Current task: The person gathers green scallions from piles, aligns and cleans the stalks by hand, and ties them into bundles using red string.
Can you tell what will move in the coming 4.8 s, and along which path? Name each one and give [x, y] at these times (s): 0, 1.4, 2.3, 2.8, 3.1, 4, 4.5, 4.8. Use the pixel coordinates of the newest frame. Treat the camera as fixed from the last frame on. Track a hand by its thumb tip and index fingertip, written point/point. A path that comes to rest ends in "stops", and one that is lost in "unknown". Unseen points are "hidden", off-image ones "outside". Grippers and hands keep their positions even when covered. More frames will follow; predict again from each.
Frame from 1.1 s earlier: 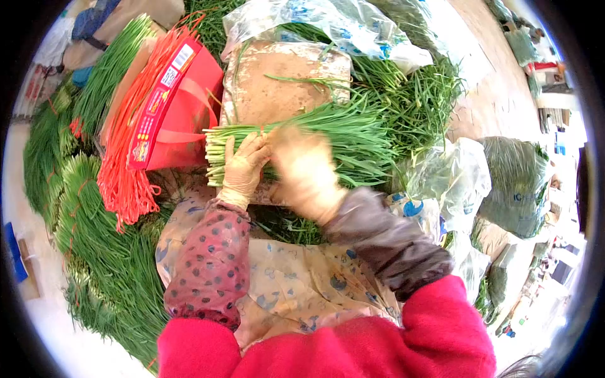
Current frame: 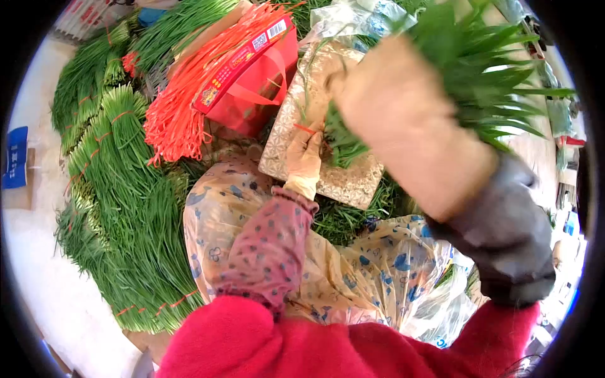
bunch of green scallions: [402, 104] [384, 129] [386, 137] [382, 143] [387, 141] [384, 145] [388, 140] [395, 140]
red tie string: [304, 128] [355, 123] [355, 146] [349, 165] [349, 163] [347, 165] [355, 168] [367, 164]
left hand: [318, 135]/[319, 126] [331, 132]/[336, 109] [337, 145]/[351, 108] [328, 169]/[350, 120] [327, 173]/[348, 120] [324, 170]/[345, 120] [344, 170]/[363, 118] [358, 166]/[374, 119]
right hand: [399, 73]/[387, 65] [343, 145]/[337, 134] [342, 192]/[340, 183] [445, 185]/[452, 174] [411, 160]/[419, 162] [440, 150]/[433, 154] [408, 156]/[406, 154] [448, 170]/[440, 173]

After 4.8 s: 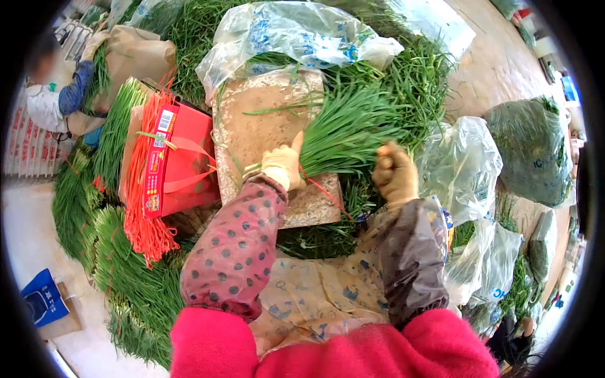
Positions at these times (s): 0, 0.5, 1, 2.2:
bunch of green scallions: [326, 142] [286, 185] [247, 304] [187, 359]
red tie string: [310, 181] [267, 235] hidden [198, 360]
left hand: [302, 188]/[295, 134] [250, 230]/[259, 172] [233, 321]/[234, 302] outside/[182, 355]
right hand: [392, 141]/[385, 150] [376, 189]/[381, 164] [331, 289]/[312, 272] outside/[206, 346]

